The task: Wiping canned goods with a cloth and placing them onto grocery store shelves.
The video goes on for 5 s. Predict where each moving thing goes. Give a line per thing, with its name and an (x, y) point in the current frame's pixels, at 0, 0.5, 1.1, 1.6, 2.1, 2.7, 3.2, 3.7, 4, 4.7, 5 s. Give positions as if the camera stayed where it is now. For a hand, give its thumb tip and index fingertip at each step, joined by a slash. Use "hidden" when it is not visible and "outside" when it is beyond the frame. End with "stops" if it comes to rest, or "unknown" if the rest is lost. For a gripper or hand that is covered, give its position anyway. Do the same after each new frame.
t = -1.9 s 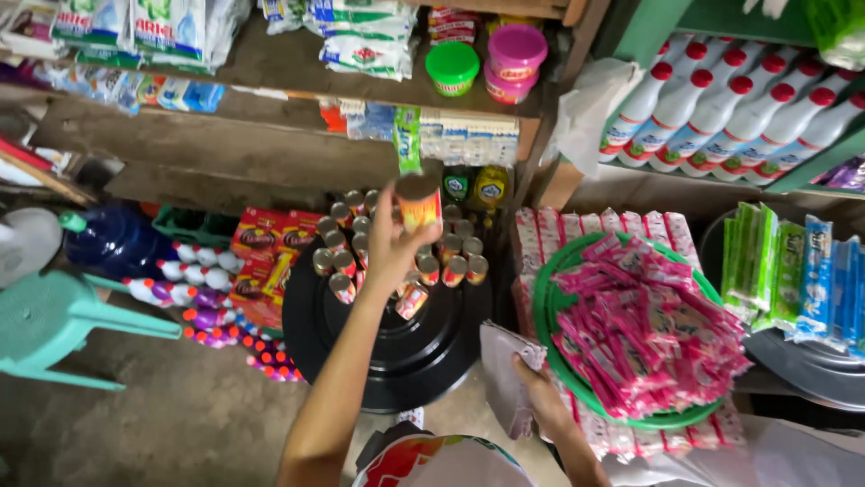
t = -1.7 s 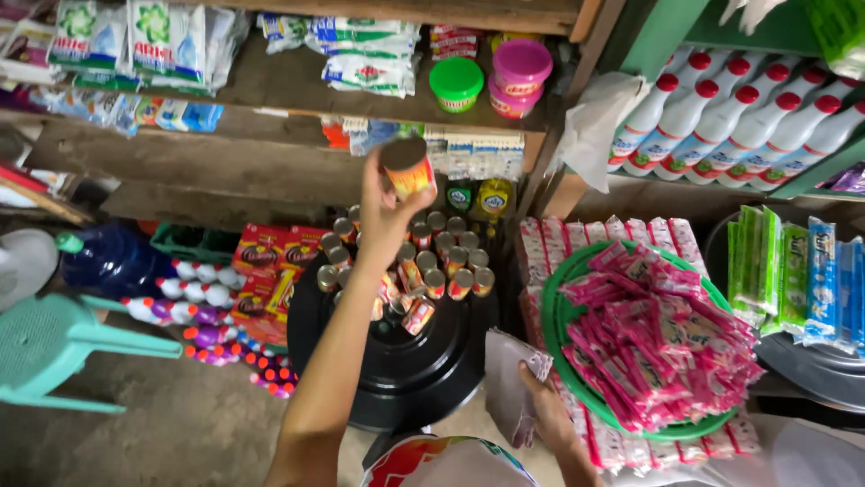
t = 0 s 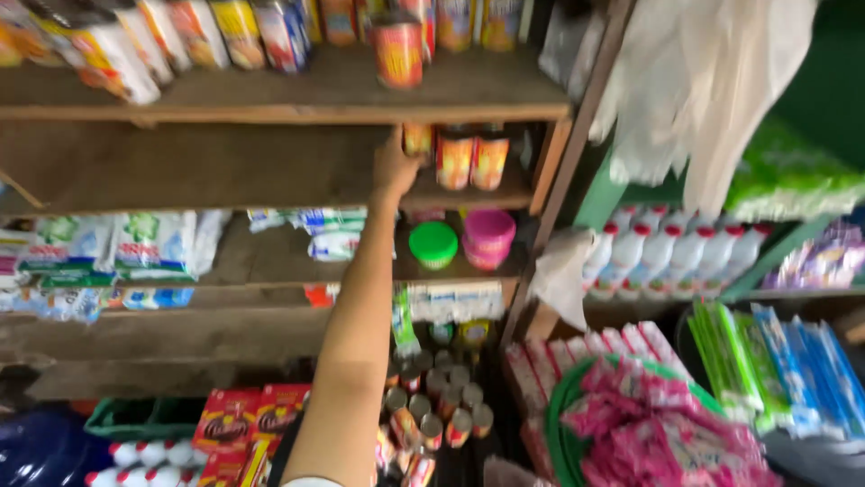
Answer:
red and yellow Lucky 7 can: (404, 430) (404, 430) (404, 430) (404, 430) (404, 430) (424, 444) outside outside outside outside outside
left hand: (429, 155)/(406, 121) (408, 177)/(367, 145) (412, 485)/(410, 484) outside/(413, 473) (427, 457)/(402, 428) (439, 466)/(420, 423) outside outside outside outside outside

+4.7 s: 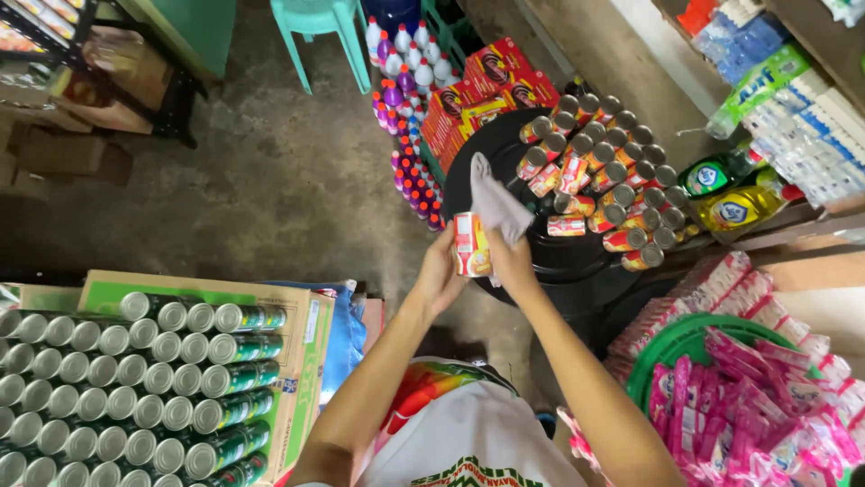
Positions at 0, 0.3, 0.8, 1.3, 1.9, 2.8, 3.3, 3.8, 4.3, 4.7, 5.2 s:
red and yellow Lucky 7 can: (472, 245) (425, 178) (384, 168) (375, 165) (362, 183) (379, 202) (389, 213) (429, 237) (447, 208) (462, 226) (449, 217)
pale lilac-grey cloth: (497, 210) (418, 225) (366, 203) (358, 195) (391, 199) (340, 188) (415, 204) (459, 247) (452, 244) (485, 221) (481, 213)
left hand: (454, 220)/(482, 219) (409, 190)/(448, 195) (368, 178)/(396, 170) (351, 174)/(387, 174) (347, 168)/(374, 165) (348, 188)/(362, 173) (364, 199)/(381, 198) (423, 221)/(430, 216) (424, 208)/(460, 207) (452, 205)/(476, 202) (430, 199)/(458, 196)
right hand: (485, 232)/(490, 202) (420, 250)/(409, 218) (373, 231)/(358, 197) (368, 231)/(347, 192) (385, 223)/(390, 193) (357, 216)/(332, 181) (417, 224)/(416, 211) (455, 262)/(455, 249) (456, 269)/(458, 228) (478, 237)/(478, 218) (474, 230)/(470, 219)

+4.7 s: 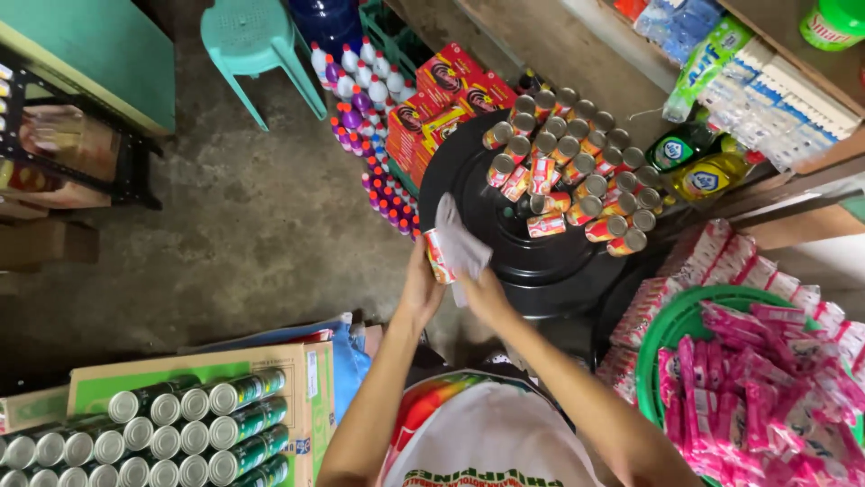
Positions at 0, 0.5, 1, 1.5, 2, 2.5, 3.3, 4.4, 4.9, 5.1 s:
red and yellow Lucky 7 can: (439, 256) (425, 250) (389, 231) (394, 242) (349, 265) (332, 252) (308, 240) (485, 209) (790, 58) outside
pale lilac-grey cloth: (461, 246) (456, 237) (423, 261) (434, 250) (377, 259) (345, 221) (326, 260) (519, 259) (620, 317) (643, 329)
left hand: (425, 237)/(448, 229) (402, 236)/(430, 227) (364, 232)/(401, 219) (368, 236)/(392, 218) (368, 274)/(340, 243) (318, 253)/(316, 225) (305, 242)/(317, 234) (487, 218)/(476, 185) (779, 87)/(785, 21) outside
right hand: (457, 264)/(453, 244) (452, 256)/(446, 244) (424, 280)/(413, 249) (437, 251)/(427, 232) (383, 273)/(378, 243) (343, 238)/(332, 213) (330, 270)/(319, 247) (545, 231)/(517, 230) (656, 304)/(618, 298) (674, 325)/(636, 312)

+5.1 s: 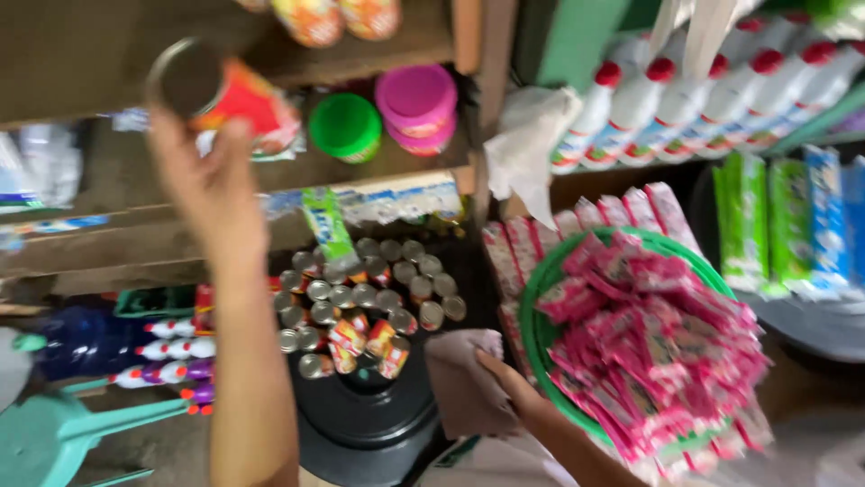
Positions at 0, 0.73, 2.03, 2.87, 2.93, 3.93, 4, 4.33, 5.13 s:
red and yellow Lucky 7 can: (430, 315) (430, 315) (359, 329) (244, 486) outside outside outside (195, 477) outside
pale lilac-grey cloth: (469, 380) (441, 360) (481, 319) (258, 450) (244, 460) outside outside outside outside
left hand: (239, 121)/(175, 80) (261, 66)/(255, 73) (374, 334)/(357, 317) outside/(213, 471) outside outside outside/(202, 481) outside/(200, 469) outside/(176, 471)
right hand: (480, 357)/(456, 370) (457, 339)/(449, 339) (503, 304)/(484, 302) (264, 473)/(248, 441) (245, 486)/(229, 455) outside outside outside outside

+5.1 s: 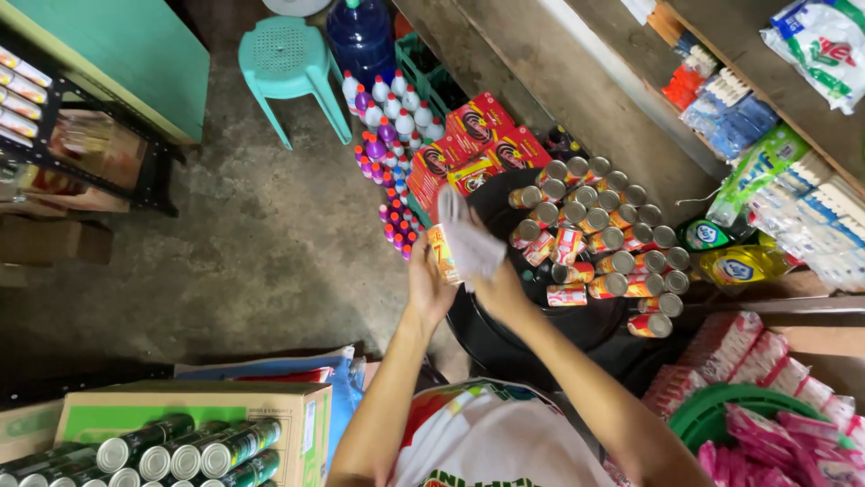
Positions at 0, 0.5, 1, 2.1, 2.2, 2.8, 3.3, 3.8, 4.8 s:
red and yellow Lucky 7 can: (445, 254) (458, 254) (441, 270) (467, 271) (461, 268) (455, 261) (462, 254) (447, 248) (455, 245)
pale lilac-grey cloth: (469, 241) (478, 227) (472, 244) (497, 249) (493, 273) (491, 280) (491, 249) (476, 278) (522, 281)
left hand: (425, 233)/(458, 224) (444, 242)/(457, 220) (468, 273)/(454, 233) (445, 263)/(459, 236) (435, 258)/(450, 237) (430, 243)/(470, 234) (437, 231)/(467, 227) (426, 234)/(461, 239) (428, 226)/(458, 221)
right hand: (462, 266)/(457, 231) (473, 257)/(467, 229) (490, 274)/(466, 245) (496, 256)/(487, 244) (491, 279)/(487, 258) (487, 289)/(482, 257) (486, 263)/(486, 237) (487, 305)/(467, 262) (519, 278)/(522, 272)

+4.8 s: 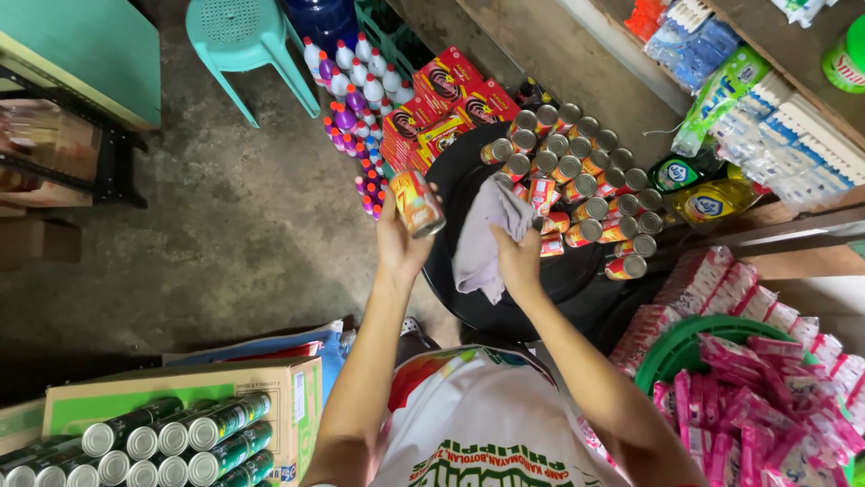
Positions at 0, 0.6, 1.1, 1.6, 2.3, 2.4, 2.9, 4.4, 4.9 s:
red and yellow Lucky 7 can: (416, 204) (441, 221) (459, 219) (481, 221) (525, 209) (548, 181) (775, 0) outside outside
pale lilac-grey cloth: (488, 237) (469, 211) (478, 183) (456, 192) (525, 261) (539, 263) (559, 316) hidden (551, 305)
left hand: (387, 187)/(418, 180) (403, 197)/(438, 187) (474, 222)/(459, 184) (489, 247)/(480, 194) (533, 238)/(524, 178) (557, 210)/(548, 156) (792, 39)/outside outside outside
right hand: (485, 233)/(488, 227) (463, 225)/(452, 214) (474, 211)/(477, 179) (497, 178)/(465, 196) (541, 215)/(525, 208) (562, 233)/(543, 227) (589, 297)/(557, 293) unknown

